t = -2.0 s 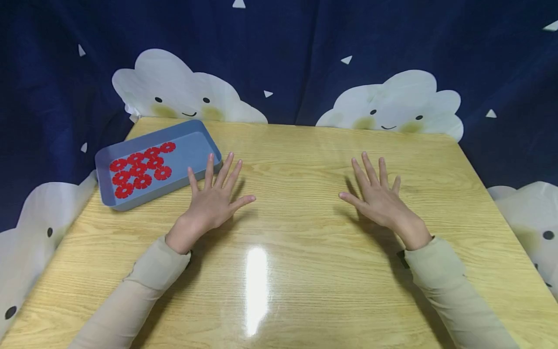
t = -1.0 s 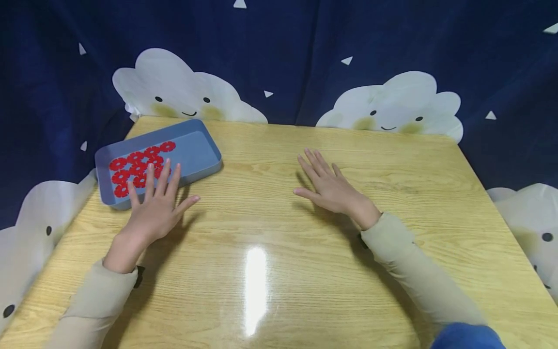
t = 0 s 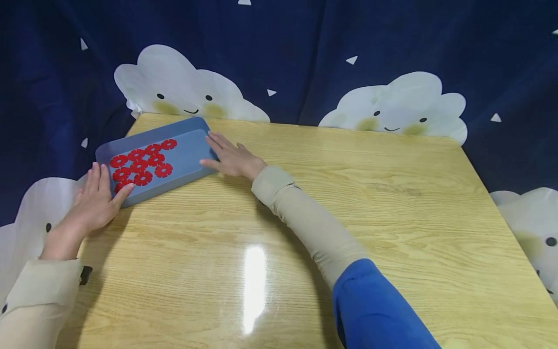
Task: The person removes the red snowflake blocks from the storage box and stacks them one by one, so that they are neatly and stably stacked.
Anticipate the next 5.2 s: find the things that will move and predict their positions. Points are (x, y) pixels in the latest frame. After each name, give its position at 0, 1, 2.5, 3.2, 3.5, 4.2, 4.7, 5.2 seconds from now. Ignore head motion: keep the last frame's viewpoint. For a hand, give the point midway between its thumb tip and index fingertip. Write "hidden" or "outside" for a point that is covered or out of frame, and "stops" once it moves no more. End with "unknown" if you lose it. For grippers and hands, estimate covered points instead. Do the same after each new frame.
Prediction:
blue storage tray: (160, 162) (175, 164) (251, 176) (279, 182) (285, 185) (295, 189) stops
red snowflake block: (163, 170) (179, 174) (247, 187) (272, 194) (279, 197) (287, 201) stops
red snowflake block: (168, 144) (186, 147) (258, 159) (284, 167) (291, 169) (299, 172) stops
red snowflake block: (156, 159) (172, 162) (243, 172) (268, 179) (275, 181) (283, 185) stops
red snowflake block: (153, 149) (170, 151) (242, 160) (268, 165) (275, 169) (283, 172) stops
red snowflake block: (143, 178) (158, 180) (227, 189) (251, 194) (258, 197) (266, 200) stops
red snowflake block: (139, 167) (154, 168) (226, 175) (252, 179) (258, 182) (267, 185) stops
left hand: (121, 176) (137, 179) (213, 186) unknown
right hand: (206, 149) (226, 159) (299, 185) (327, 196) (333, 200) (342, 206) (315, 201) (293, 200)

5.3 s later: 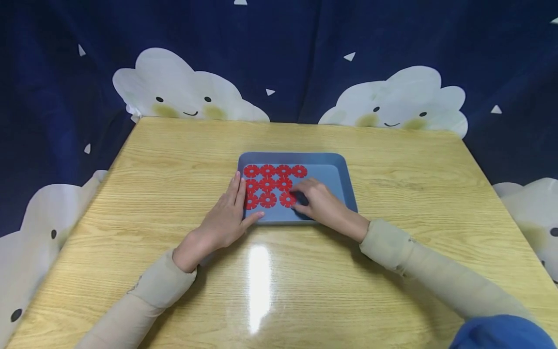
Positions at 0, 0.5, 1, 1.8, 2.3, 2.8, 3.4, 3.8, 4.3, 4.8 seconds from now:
red snowflake block: (288, 200) (289, 199) (302, 198) (387, 195) stops
red snowflake block: (299, 172) (299, 172) (299, 172) (299, 172) (299, 172) (299, 172) (299, 170) (301, 172) (319, 171) (384, 186)
right hand: (293, 199) (294, 200) (307, 196) (393, 195) (382, 183) (314, 173) (304, 172) (304, 172) (325, 169) (389, 184)

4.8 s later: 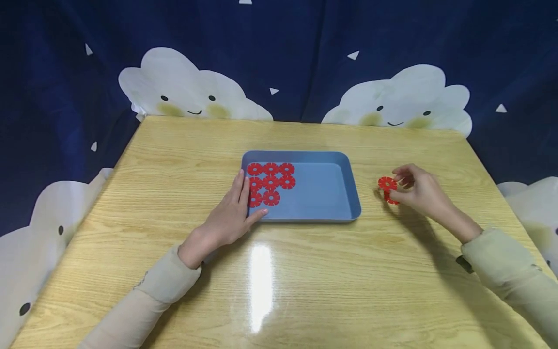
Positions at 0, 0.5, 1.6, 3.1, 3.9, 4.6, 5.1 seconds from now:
red snowflake block: (387, 184) (393, 195) (388, 197) stops
red snowflake block: (287, 182) (287, 182) (287, 182) (287, 181) (306, 180) (370, 175) (382, 193)
right hand: (393, 182) (399, 195) (371, 174) (290, 182) (312, 178) (375, 175) (388, 192)

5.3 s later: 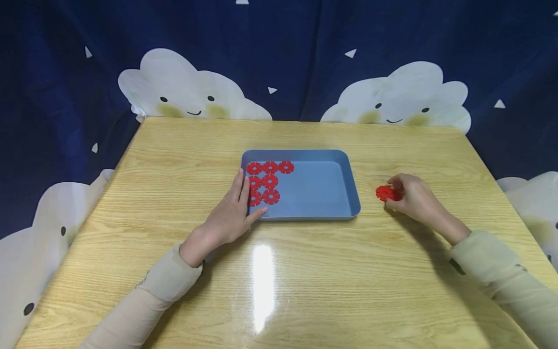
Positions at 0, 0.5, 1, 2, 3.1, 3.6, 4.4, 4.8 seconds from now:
red snowflake block: (286, 167) (286, 167) (286, 167) (286, 167) (285, 168) (288, 168) (340, 169) (376, 179)
right hand: (390, 192) (397, 191) (397, 188) (305, 159) (289, 170) (290, 167) (346, 170) (381, 180)

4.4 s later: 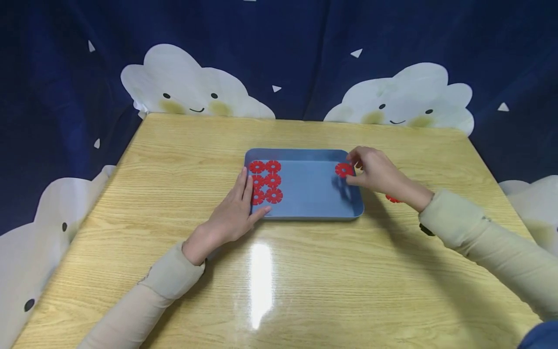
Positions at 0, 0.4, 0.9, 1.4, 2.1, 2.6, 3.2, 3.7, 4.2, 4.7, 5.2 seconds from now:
red snowflake block: (344, 170) (380, 180) (395, 193) stops
red snowflake block: (274, 196) (274, 196) (274, 196) (274, 196) (274, 196) (274, 196) (274, 196) (275, 196) (293, 190) (332, 181) (382, 180)
right hand: (350, 170) (384, 181) (402, 193) (403, 194) (354, 176) (297, 187) (279, 194) (279, 194) (298, 189) (338, 179) (388, 180)

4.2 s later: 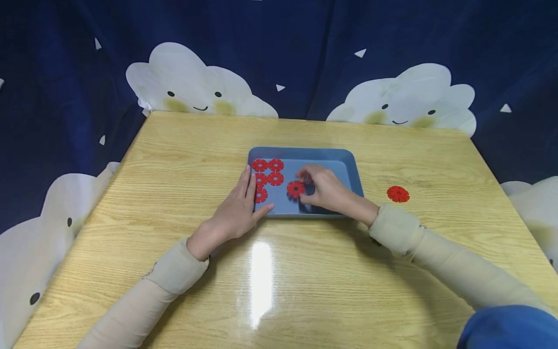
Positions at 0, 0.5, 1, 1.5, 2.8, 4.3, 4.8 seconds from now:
red snowflake block: (296, 189) (335, 181) (385, 180) (399, 193) hidden (398, 193) (398, 193)
right hand: (301, 187) (341, 178) (391, 180) (407, 192) (368, 175) (279, 179) (280, 178)

